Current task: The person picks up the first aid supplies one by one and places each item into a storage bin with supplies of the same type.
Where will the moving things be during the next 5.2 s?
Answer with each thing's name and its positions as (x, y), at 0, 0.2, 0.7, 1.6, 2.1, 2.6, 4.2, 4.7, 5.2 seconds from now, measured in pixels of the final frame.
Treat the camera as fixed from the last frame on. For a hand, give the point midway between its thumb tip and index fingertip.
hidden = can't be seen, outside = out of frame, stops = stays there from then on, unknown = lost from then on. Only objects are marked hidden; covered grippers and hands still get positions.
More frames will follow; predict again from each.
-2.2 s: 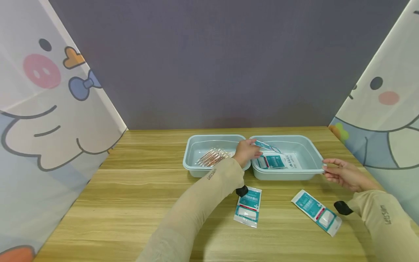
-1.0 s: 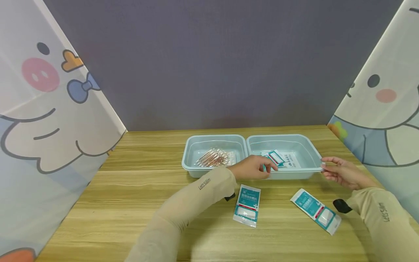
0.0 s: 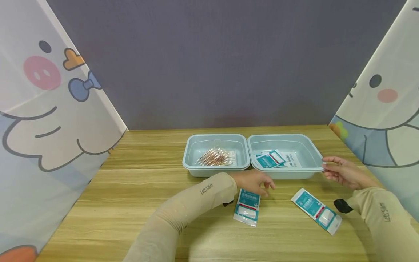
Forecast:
teal and white dressing packet: (247, 205) (247, 205) (247, 205) (247, 205) (247, 205) (247, 206) (260, 206) (270, 183) (267, 170)
left hand: (274, 197) (272, 197) (265, 197) (263, 198) (263, 199) (261, 202) (262, 195) (264, 171) (260, 159)

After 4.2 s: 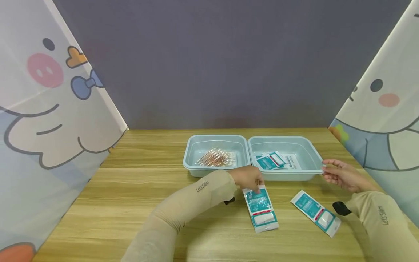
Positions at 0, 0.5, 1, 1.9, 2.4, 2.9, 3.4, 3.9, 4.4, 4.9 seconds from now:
teal and white dressing packet: (260, 207) (270, 184) (267, 171) (271, 159) (269, 150) (269, 143) (267, 143) (266, 151) (268, 159) (268, 159)
left hand: (261, 196) (264, 172) (260, 160) (264, 149) (261, 142) (262, 139) (263, 141) (265, 145) (261, 147) (240, 150)
right hand: (329, 168) (329, 169) (331, 169) (332, 169) (332, 169) (332, 170) (331, 169) (331, 170) (331, 170) (338, 173)

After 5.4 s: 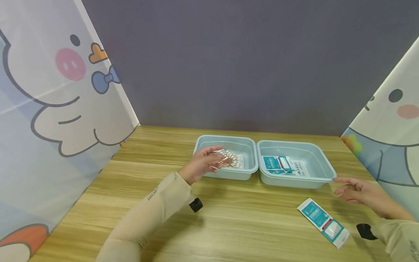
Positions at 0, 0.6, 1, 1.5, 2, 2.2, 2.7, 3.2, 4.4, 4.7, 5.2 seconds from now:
teal and white dressing packet: (323, 222) (323, 222) (323, 222) (323, 222) (323, 222) (323, 222) (320, 220) (314, 218) (303, 201) (300, 194) (299, 188)
left hand: (222, 153) (194, 151) (181, 152) (183, 157) (191, 159) stops
right hand: (344, 188) (347, 199) (344, 200) (337, 208) (334, 215) (330, 215) (321, 216) (318, 217) (309, 199) (307, 191) (307, 186)

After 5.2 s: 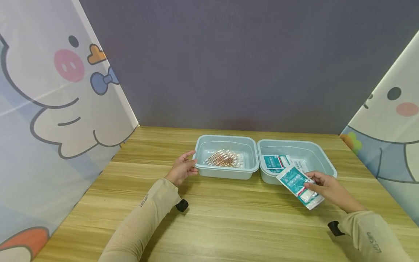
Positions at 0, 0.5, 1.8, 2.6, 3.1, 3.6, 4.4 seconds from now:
teal and white dressing packet: (301, 186) (300, 182) (294, 169) (295, 164) (291, 155) (289, 150) (282, 152)
right hand: (308, 184) (308, 179) (303, 166) (304, 160) (299, 150) (297, 144) (285, 147)

